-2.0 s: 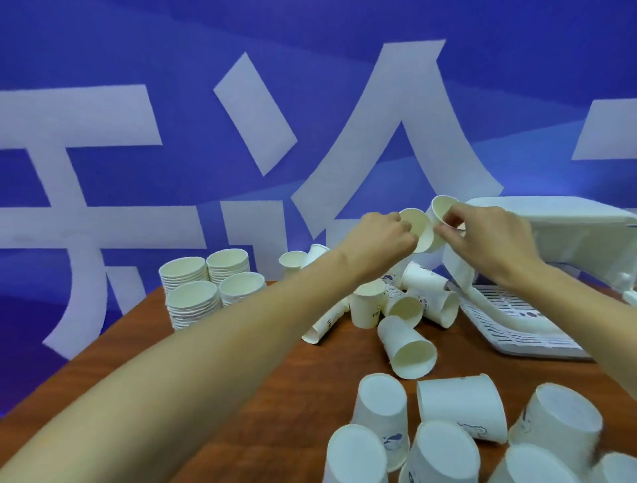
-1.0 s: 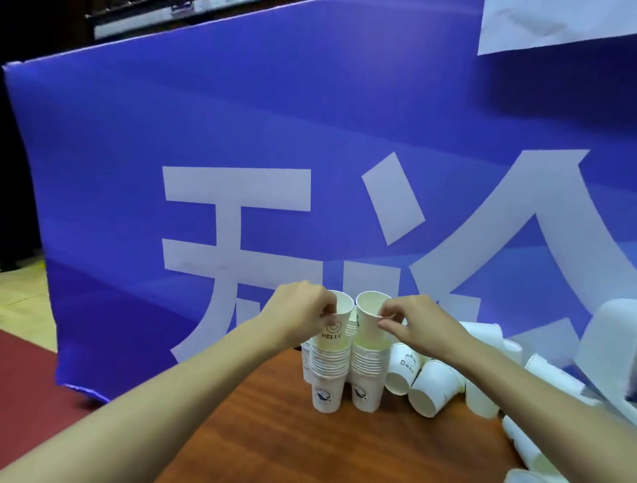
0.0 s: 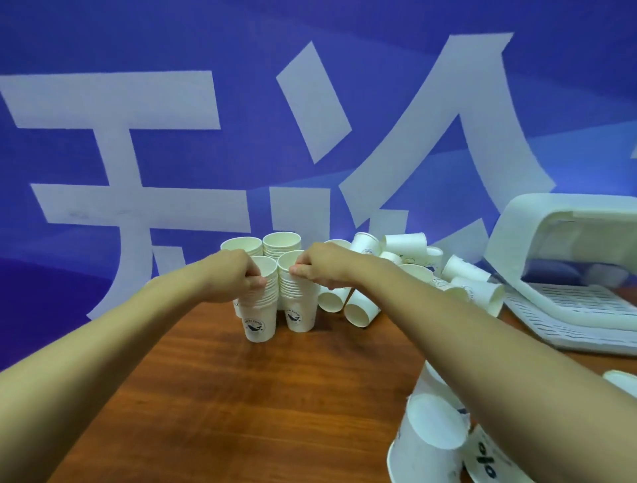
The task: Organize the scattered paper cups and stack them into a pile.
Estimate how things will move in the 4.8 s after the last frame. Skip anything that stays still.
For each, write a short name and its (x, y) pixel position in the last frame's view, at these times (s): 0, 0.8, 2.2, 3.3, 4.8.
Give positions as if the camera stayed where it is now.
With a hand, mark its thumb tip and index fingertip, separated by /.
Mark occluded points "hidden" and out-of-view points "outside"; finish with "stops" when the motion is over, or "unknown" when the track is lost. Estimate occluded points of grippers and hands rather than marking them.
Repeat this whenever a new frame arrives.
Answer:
paper cup with blue logo: (453, 331) (453, 331) (454, 317) (248, 242) hidden
paper cup with cartoon drawing: (540, 386) (540, 386) (540, 338) (293, 240) hidden
left hand: (265, 280)/(253, 296) (265, 279)/(250, 295) (438, 319)/(443, 317) (241, 236)/(242, 230) unknown
right hand: (292, 266)/(310, 281) (292, 260)/(304, 280) (512, 325)/(509, 295) (303, 237)/(303, 238) unknown

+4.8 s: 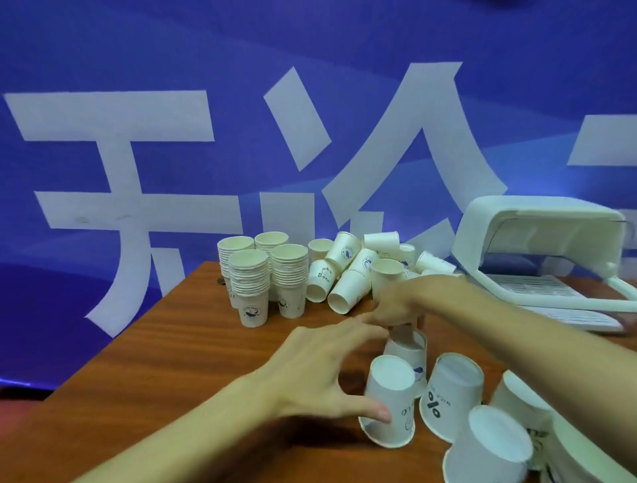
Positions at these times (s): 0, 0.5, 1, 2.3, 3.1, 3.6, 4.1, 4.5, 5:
white HELLO paper cup: hidden hidden (285, 345) (270, 315) (268, 323) stops
paper cup with blue logo: hidden (382, 342) (342, 336) (309, 309) stops
white HELLO paper cup: (488, 448) (488, 448) (488, 448) (488, 448) (478, 469) (379, 394) (299, 333) (259, 269) (270, 298)
paper cup with blue logo: (582, 458) (582, 458) (582, 458) (582, 458) (570, 471) (460, 470) (361, 336) (314, 259) (309, 291)

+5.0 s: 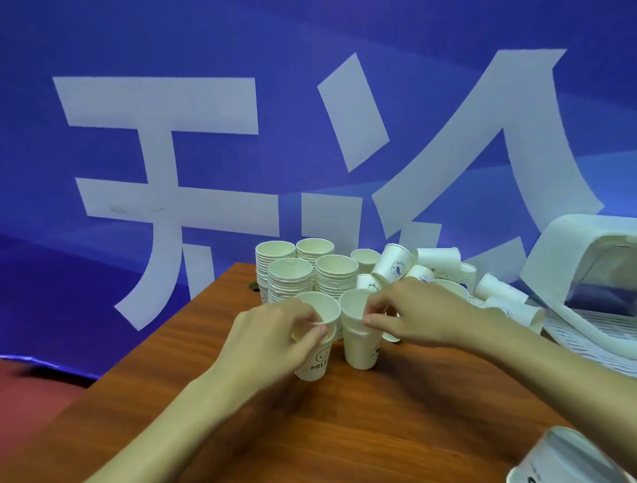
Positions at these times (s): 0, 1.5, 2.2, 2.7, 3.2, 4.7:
paper cup with percent sign: (557, 460) outside (446, 388) (451, 397) (322, 276) (314, 330)
white HELLO paper cup: hidden outside (516, 411) (494, 381) (371, 271) (350, 316)
left hand: (325, 323)/(316, 323) outside/(598, 442) (462, 385)/(443, 327) (474, 391)/(456, 365) (342, 273)/(328, 267) (330, 344)/(319, 334)
right hand: (363, 318)/(368, 324) outside (509, 392)/(508, 347) (502, 383)/(515, 382) (384, 268)/(379, 271) (347, 320)/(347, 331)

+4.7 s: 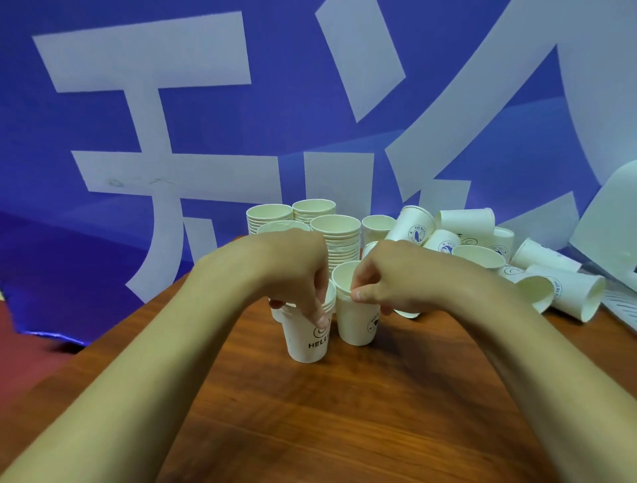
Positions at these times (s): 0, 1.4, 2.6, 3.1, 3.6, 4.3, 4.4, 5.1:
paper cup with blue logo: hidden outside (509, 325) (318, 188) (318, 242) (311, 290) (311, 294) (313, 297)
paper cup with percent sign: hidden outside (601, 330) (371, 191) (378, 212) (359, 272) (358, 276) (359, 283)
left hand: (327, 318)/(314, 306) outside (496, 300)/(489, 286) (338, 181)/(316, 181) (334, 238)/(316, 228) (329, 293)/(314, 289) (329, 300)/(318, 299) (324, 308)/(315, 305)
right hand: (351, 290)/(350, 303) outside (590, 325)/(587, 311) (361, 185)/(364, 181) (371, 205)/(382, 206) (346, 270)/(358, 281) (348, 276)/(354, 291) (345, 286)/(349, 296)

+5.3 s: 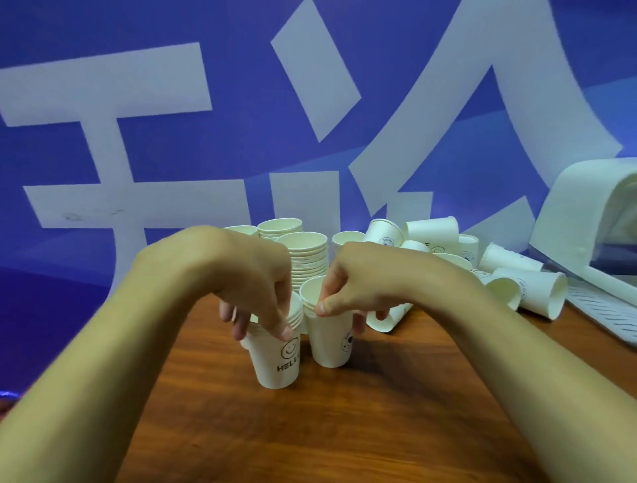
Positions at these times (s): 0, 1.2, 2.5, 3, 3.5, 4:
paper cup with percent sign: hidden outside outside (582, 253) (375, 215) (320, 249)
white HELLO paper cup: hidden (504, 297) (545, 347) (515, 264) (320, 223) (270, 260)
left hand: (293, 329)/(280, 321) (504, 319)/(509, 259) (557, 359)/(531, 325) (523, 240)/(500, 245) (331, 210)/(318, 210) (284, 250)/(270, 246)
right hand: (313, 306)/(320, 311) outside outside/(636, 340) (562, 245)/(561, 244) (373, 198)/(377, 202) (330, 236)/(335, 240)

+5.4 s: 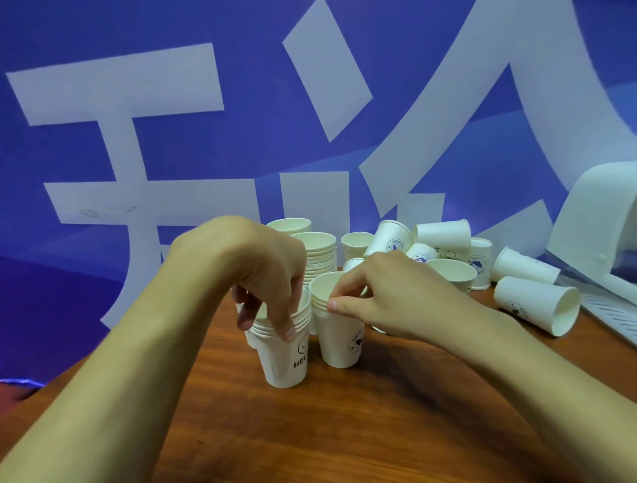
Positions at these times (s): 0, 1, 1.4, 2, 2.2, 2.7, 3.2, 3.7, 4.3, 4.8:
white HELLO paper cup: (451, 276) (445, 296) (460, 298) (475, 282) (473, 234) (289, 193) (286, 257) (283, 302) (279, 314) hidden
paper cup with blue logo: (535, 304) (521, 286) (516, 274) (536, 275) (523, 222) (342, 202) (333, 245) (332, 281) (338, 292) hidden
left hand: (297, 335)/(285, 318) (469, 280)/(455, 272) (477, 281)/(466, 263) (483, 260)/(475, 254) (476, 199)/(469, 201) (299, 180)/(293, 182) (296, 243)/(297, 232) (299, 290)/(288, 291) (295, 322)/(288, 303) (417, 203)/(420, 198)
right hand: (324, 299)/(326, 301) (546, 301)/(550, 287) (540, 262)/(524, 253) (545, 255)/(539, 254) (523, 204)/(523, 213) (351, 183)/(349, 182) (335, 229)/(339, 229) (326, 273)/(332, 282) (323, 292)/(329, 299) (448, 209)/(448, 219)

